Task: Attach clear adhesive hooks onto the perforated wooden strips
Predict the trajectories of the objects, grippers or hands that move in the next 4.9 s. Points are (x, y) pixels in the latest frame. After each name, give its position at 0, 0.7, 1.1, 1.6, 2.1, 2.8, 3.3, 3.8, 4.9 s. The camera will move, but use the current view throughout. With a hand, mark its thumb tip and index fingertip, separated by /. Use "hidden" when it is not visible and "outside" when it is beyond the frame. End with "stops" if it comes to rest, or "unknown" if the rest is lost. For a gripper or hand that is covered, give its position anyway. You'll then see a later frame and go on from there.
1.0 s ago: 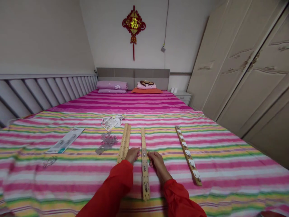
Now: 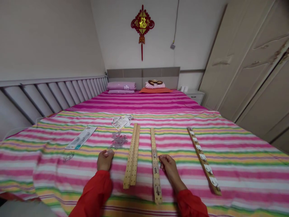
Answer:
clear adhesive hook: (109, 151) (139, 161) (148, 168) (152, 168) (152, 165) (156, 152) (155, 141) (154, 144) (154, 144)
left hand: (113, 151)/(107, 150) (137, 161)/(139, 156) (142, 163)/(145, 164) (147, 165)/(146, 162) (152, 169)/(149, 165) (154, 150)/(151, 150) (155, 139)/(153, 138) (153, 140)/(151, 141) (152, 141)/(150, 142)
right hand: (160, 155)/(161, 158) (158, 159)/(157, 158) (153, 166)/(152, 164) (156, 164)/(155, 163) (155, 168)/(156, 168) (162, 153)/(160, 152) (157, 143)/(158, 145) stops

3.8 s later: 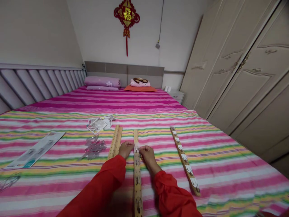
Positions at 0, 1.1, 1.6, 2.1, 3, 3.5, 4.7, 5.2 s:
clear adhesive hook: hidden hidden hidden hidden (96, 144) (105, 154) (132, 166) (135, 140)
right hand: (139, 148)/(140, 150) (139, 148)/(140, 149) (138, 150)/(141, 149) (140, 151)/(141, 150) (141, 151)/(141, 151) (142, 153)/(143, 155) (135, 165)/(137, 165) (138, 141)/(139, 142)

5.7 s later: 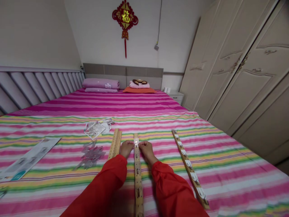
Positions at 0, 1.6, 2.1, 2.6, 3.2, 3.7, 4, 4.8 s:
clear adhesive hook: hidden hidden hidden (89, 153) (89, 151) (86, 151) (86, 151) (92, 160)
left hand: (135, 144)/(134, 144) (137, 146)/(137, 140) (119, 145)/(120, 144) (93, 157)/(93, 155) (92, 153)/(90, 153) (87, 152)/(84, 152) (83, 150)/(81, 149) (91, 156)/(90, 154)
right hand: (139, 144)/(139, 145) (136, 144)/(135, 141) (142, 147)/(143, 149) (142, 155)/(143, 156) (142, 156)/(143, 156) (142, 156)/(143, 156) (142, 154)/(143, 156) (96, 164)/(99, 168)

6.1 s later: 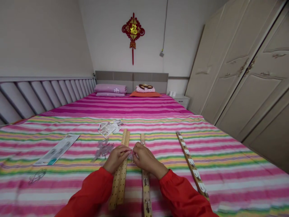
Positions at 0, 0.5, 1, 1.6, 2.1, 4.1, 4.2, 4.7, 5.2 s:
clear adhesive hook: (131, 154) (138, 145) (143, 134) (143, 133) (143, 136) stops
left hand: (130, 152)/(133, 152) (136, 144)/(135, 146) (142, 134)/(141, 134) (142, 134)/(141, 134) (141, 136)/(141, 136) (141, 138)/(138, 136) (141, 140)/(138, 137) (137, 170)/(136, 165) (143, 185)/(141, 174)
right hand: (134, 155)/(133, 157) (144, 139)/(143, 142) (145, 134)/(145, 135) stops

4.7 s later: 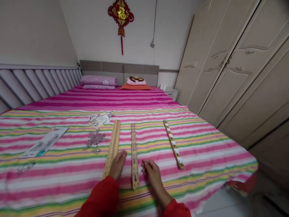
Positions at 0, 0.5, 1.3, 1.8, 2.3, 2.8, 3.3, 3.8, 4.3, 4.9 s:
perforated wooden strip with clear hooks: (134, 154) (135, 152) (153, 147) (165, 144) (167, 145) stops
perforated wooden strip: (116, 146) (116, 146) (116, 146) (116, 146) (116, 146) (116, 146) (116, 146) (114, 150) (126, 154) (128, 154)
left hand: (127, 153)/(126, 150) (132, 164)/(130, 157) (139, 163)/(138, 158) (137, 163)/(137, 158) (138, 164)/(137, 159) (139, 165)/(138, 160) (112, 165)/(111, 159) (109, 163)/(109, 156) (104, 161)/(105, 157) (99, 151)/(101, 152)
right hand: (144, 161)/(143, 162) (136, 188)/(135, 183) (165, 178)/(163, 175) (176, 169)/(175, 168) (177, 168)/(176, 169) (181, 170)/(182, 170) (146, 179)/(145, 182) (109, 171)/(113, 176) (128, 177)/(129, 181) (140, 174)/(140, 181)

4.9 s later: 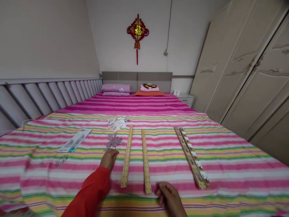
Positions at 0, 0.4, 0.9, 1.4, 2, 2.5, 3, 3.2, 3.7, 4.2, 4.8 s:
clear adhesive hook: (115, 150) (115, 152) (142, 169) (148, 174) (152, 183) (151, 176) (148, 176) (149, 179) (148, 181) stops
left hand: (118, 153)/(119, 154) (119, 150)/(117, 149) (141, 165)/(138, 165) (147, 174)/(147, 173) (150, 189)/(156, 197) (145, 177)/(145, 174) (147, 177)/(145, 177) (148, 178)/(145, 179) (147, 179)/(144, 180) (147, 179)/(144, 181) (149, 171)/(145, 179)
right hand: (159, 182)/(158, 190) (156, 175)/(155, 178) (146, 173)/(147, 172) (151, 175)/(152, 177) (153, 180)/(152, 181) (154, 177)/(154, 177) (151, 177)/(152, 177) (150, 178)/(151, 178) (149, 178)/(152, 180) (150, 179)/(152, 181) (149, 180)/(150, 188)

